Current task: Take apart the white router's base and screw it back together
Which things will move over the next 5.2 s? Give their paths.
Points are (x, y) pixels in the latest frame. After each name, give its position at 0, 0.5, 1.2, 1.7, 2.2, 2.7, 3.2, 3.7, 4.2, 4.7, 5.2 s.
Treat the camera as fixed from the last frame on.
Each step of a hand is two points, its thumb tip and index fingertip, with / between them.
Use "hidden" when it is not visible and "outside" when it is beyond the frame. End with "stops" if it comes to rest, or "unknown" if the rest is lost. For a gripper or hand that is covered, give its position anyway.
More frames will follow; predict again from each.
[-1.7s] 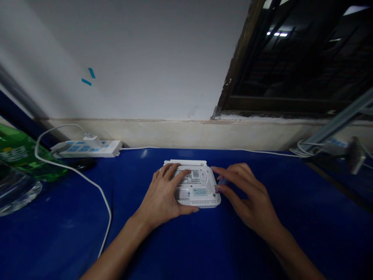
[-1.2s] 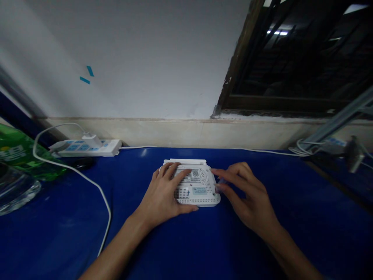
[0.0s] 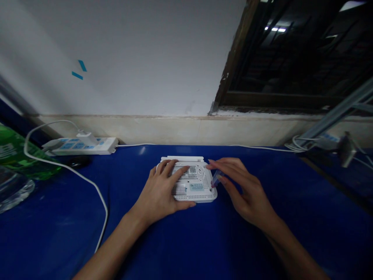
white router: (187, 180) (185, 179) (183, 188) (179, 197) (180, 197) (182, 190) (182, 189) (183, 186) stops
small clear-handled screwdriver: (215, 180) (217, 175) (230, 166) (214, 182) (211, 185) (212, 180) (215, 176) (214, 168) (213, 164) (212, 162) (209, 162)
left hand: (193, 204)/(188, 167) (197, 202)/(202, 180) (200, 195)/(200, 178) (190, 186)/(191, 183) (197, 216)/(194, 182) (207, 223)/(195, 174) (208, 218)/(196, 175) (208, 219)/(198, 175) (206, 210)/(199, 173) stops
right hand: (220, 179)/(209, 163) (215, 184)/(212, 160) (225, 170)/(237, 148) (212, 191)/(212, 168) (217, 185)/(208, 169) (220, 179)/(211, 168) (214, 173)/(208, 162) (212, 165)/(207, 154) (215, 161)/(209, 148) (214, 158)/(210, 141) (209, 156)/(199, 145)

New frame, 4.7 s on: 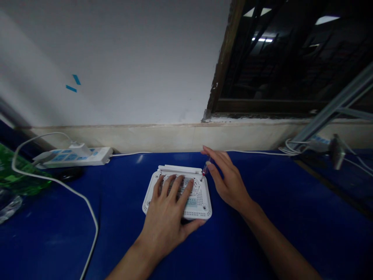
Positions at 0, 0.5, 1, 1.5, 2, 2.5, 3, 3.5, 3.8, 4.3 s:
right hand: (207, 165)/(202, 149) (202, 164)/(191, 154) (203, 166)/(192, 155) (206, 167)/(199, 160) (204, 167)/(198, 157) (207, 166)/(198, 151) (205, 168)/(194, 153) (203, 168)/(195, 157) (205, 167)/(197, 152) (202, 169)/(194, 157)

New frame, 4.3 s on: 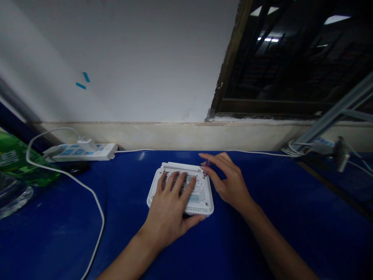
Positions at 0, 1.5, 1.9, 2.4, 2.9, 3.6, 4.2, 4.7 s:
white router: (181, 189) (180, 189) (180, 188) (183, 189) (212, 169) (184, 183) (187, 179) (186, 179)
small clear-handled screwdriver: (206, 169) (206, 167) (208, 168) (229, 161) (233, 162) (226, 171) (215, 170) (219, 176)
left hand: (203, 216)/(196, 179) (202, 216)/(195, 180) (201, 216)/(195, 179) (203, 219)/(215, 172) (212, 183)/(201, 132) (169, 205)/(172, 165) (186, 201)/(185, 173) (170, 177)/(170, 164)
right hand: (205, 167)/(198, 154) (204, 170)/(199, 153) (202, 173)/(201, 154) (224, 158)/(233, 143) (224, 161)/(235, 158) (225, 173)/(221, 174) (216, 171)/(211, 170) (217, 166)/(217, 166)

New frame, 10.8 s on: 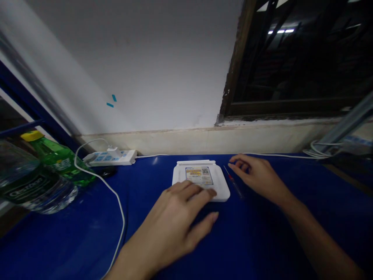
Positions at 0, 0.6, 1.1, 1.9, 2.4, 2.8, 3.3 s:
white router: (200, 180) (201, 181) (210, 167) (197, 185) stops
small clear-handled screwdriver: (233, 182) (231, 178) (230, 179) (229, 178) (232, 174) (231, 173) (221, 162)
right hand: (232, 165)/(230, 163) (231, 182)/(233, 179) (227, 184)/(229, 180) (230, 182)/(226, 178) (228, 174)/(226, 168) (228, 174)/(226, 174) (222, 166)/(219, 168)

